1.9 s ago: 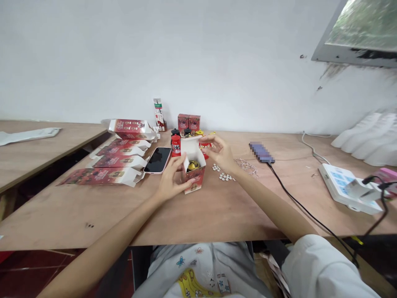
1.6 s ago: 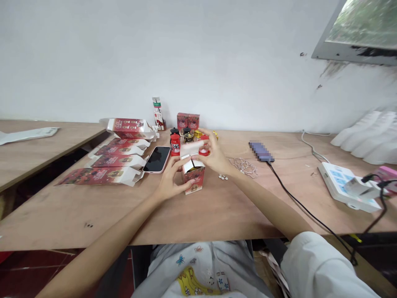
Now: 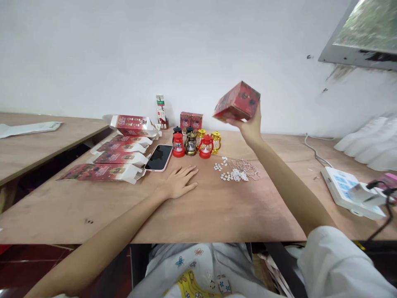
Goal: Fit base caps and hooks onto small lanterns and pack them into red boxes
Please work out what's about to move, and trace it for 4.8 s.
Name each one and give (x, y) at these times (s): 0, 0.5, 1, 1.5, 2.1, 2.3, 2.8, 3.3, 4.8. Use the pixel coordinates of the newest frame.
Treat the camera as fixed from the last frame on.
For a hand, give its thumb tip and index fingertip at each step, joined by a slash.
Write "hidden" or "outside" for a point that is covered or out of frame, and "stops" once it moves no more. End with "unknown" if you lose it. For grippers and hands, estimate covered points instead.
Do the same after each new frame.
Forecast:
red printed box: (238, 103) (208, 123) stops
small gold lantern: (215, 143) (215, 143) (215, 143) (210, 150) (203, 160) (179, 163) (181, 164) (189, 171) (193, 174)
right hand: (226, 119)/(242, 98) (206, 123)/(211, 119) (226, 125)/(223, 118) unknown

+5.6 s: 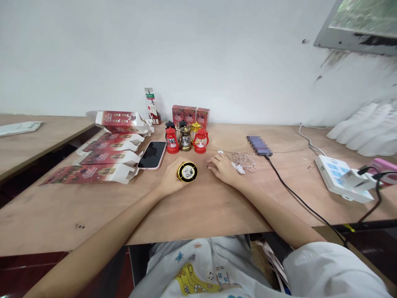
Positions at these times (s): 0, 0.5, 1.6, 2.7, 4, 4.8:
small gold lantern: (187, 172) (195, 162) (197, 165) (195, 161) (198, 164) (195, 161)
left hand: (192, 176)/(192, 166) (199, 167)/(198, 158) (200, 169)/(198, 158) (198, 166)/(195, 156) (200, 168)/(200, 158) (199, 166)/(195, 155)
right hand: (209, 167)/(207, 165) (206, 168)/(206, 167) (204, 168)/(202, 170) (214, 161)/(213, 163) (207, 161)/(210, 157) (229, 159)/(224, 159)

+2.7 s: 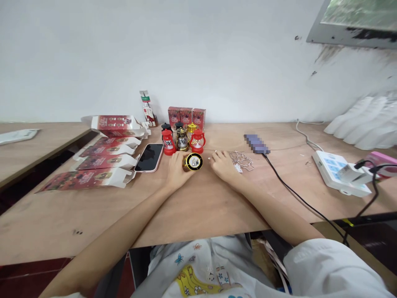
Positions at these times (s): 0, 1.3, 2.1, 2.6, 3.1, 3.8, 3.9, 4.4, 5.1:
small gold lantern: (192, 162) (195, 165) (192, 162) (182, 156) (185, 158) (194, 168) (194, 168) stops
white base cap: hidden hidden hidden (201, 186) (199, 189) (198, 168) (197, 168) (199, 169) (201, 171)
left hand: (195, 167)/(191, 157) (197, 168)/(196, 159) (196, 166)/(192, 156) (187, 159)/(182, 151) (189, 162)/(185, 154) (198, 171)/(197, 161) (199, 171)/(197, 161) (200, 172)/(198, 162) (202, 174)/(201, 164)
right hand: (211, 161)/(210, 163) (204, 162)/(207, 157) (226, 159)/(221, 159) (208, 178)/(195, 178) (203, 191)/(193, 192) (202, 165)/(200, 165) (200, 168)/(201, 168) (202, 170)/(205, 174) (202, 168)/(203, 169)

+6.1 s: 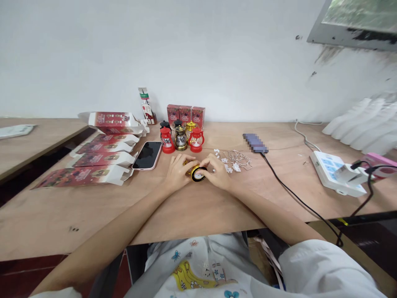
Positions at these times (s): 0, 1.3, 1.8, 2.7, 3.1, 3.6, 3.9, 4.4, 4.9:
small gold lantern: (195, 172) (191, 163) (190, 161) (192, 163) (192, 164) (193, 164) (193, 164) (193, 164) (191, 162)
white base cap: (198, 175) (195, 163) (193, 161) (195, 164) (195, 165) (196, 165) (196, 165) (196, 165) (194, 162)
left hand: (199, 172)/(199, 164) (194, 165)/(193, 156) stops
right hand: (196, 170)/(200, 169) (206, 162)/(204, 162) (219, 157)/(220, 157) (218, 157)/(220, 157) (217, 157)/(219, 157) (216, 157)/(219, 156) (215, 157)/(217, 156) (217, 156)/(218, 157) (213, 155)/(211, 157)

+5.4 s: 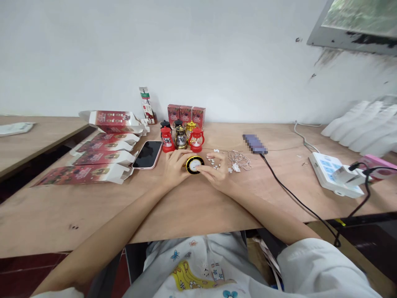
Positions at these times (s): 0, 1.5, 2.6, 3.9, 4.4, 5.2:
small gold lantern: (193, 165) (189, 161) (185, 157) (174, 148) (180, 154) (185, 157)
white base cap: (195, 166) hidden (190, 157) (164, 147) hidden hidden
left hand: (196, 166)/(195, 156) (187, 162)/(193, 155) (190, 160)/(185, 150) (179, 148)/(166, 141) (179, 146)/(175, 147) (182, 148)/(183, 148)
right hand: (200, 168)/(195, 167) (198, 166)/(203, 166) (224, 158)/(219, 155) (195, 174)/(199, 159) (199, 165)/(205, 151) (198, 168)/(204, 152)

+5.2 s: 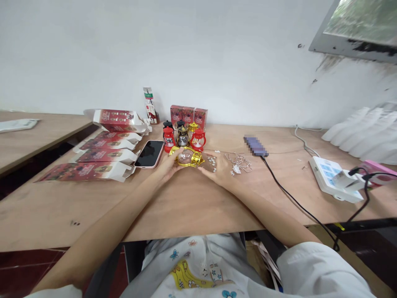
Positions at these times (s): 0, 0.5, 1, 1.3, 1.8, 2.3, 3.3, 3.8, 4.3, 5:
small gold lantern: (187, 157) (186, 157) (186, 157) (186, 157) (187, 154) (200, 159) (193, 156) stops
red carton with white flaps: (87, 171) (87, 171) (87, 171) (87, 171) (87, 171) (87, 171) (87, 171) (116, 173) (176, 157) (171, 163)
left hand: (184, 149)/(185, 149) (182, 148)/(184, 149) (183, 148)/(184, 149) (182, 148)/(184, 149) (188, 151)/(181, 147) (200, 170)/(197, 161) (109, 182)/(118, 169) (130, 179)/(132, 160) (183, 172)/(186, 165) (181, 176)/(187, 170)
right hand: (200, 168)/(206, 153) (199, 169)/(204, 155) (198, 171)/(203, 155) (199, 170)/(201, 153) (202, 168)/(203, 156) (205, 167)/(198, 167) (195, 181)/(195, 182) (194, 183)/(187, 178) (201, 173)/(196, 162) (201, 171)/(197, 162)

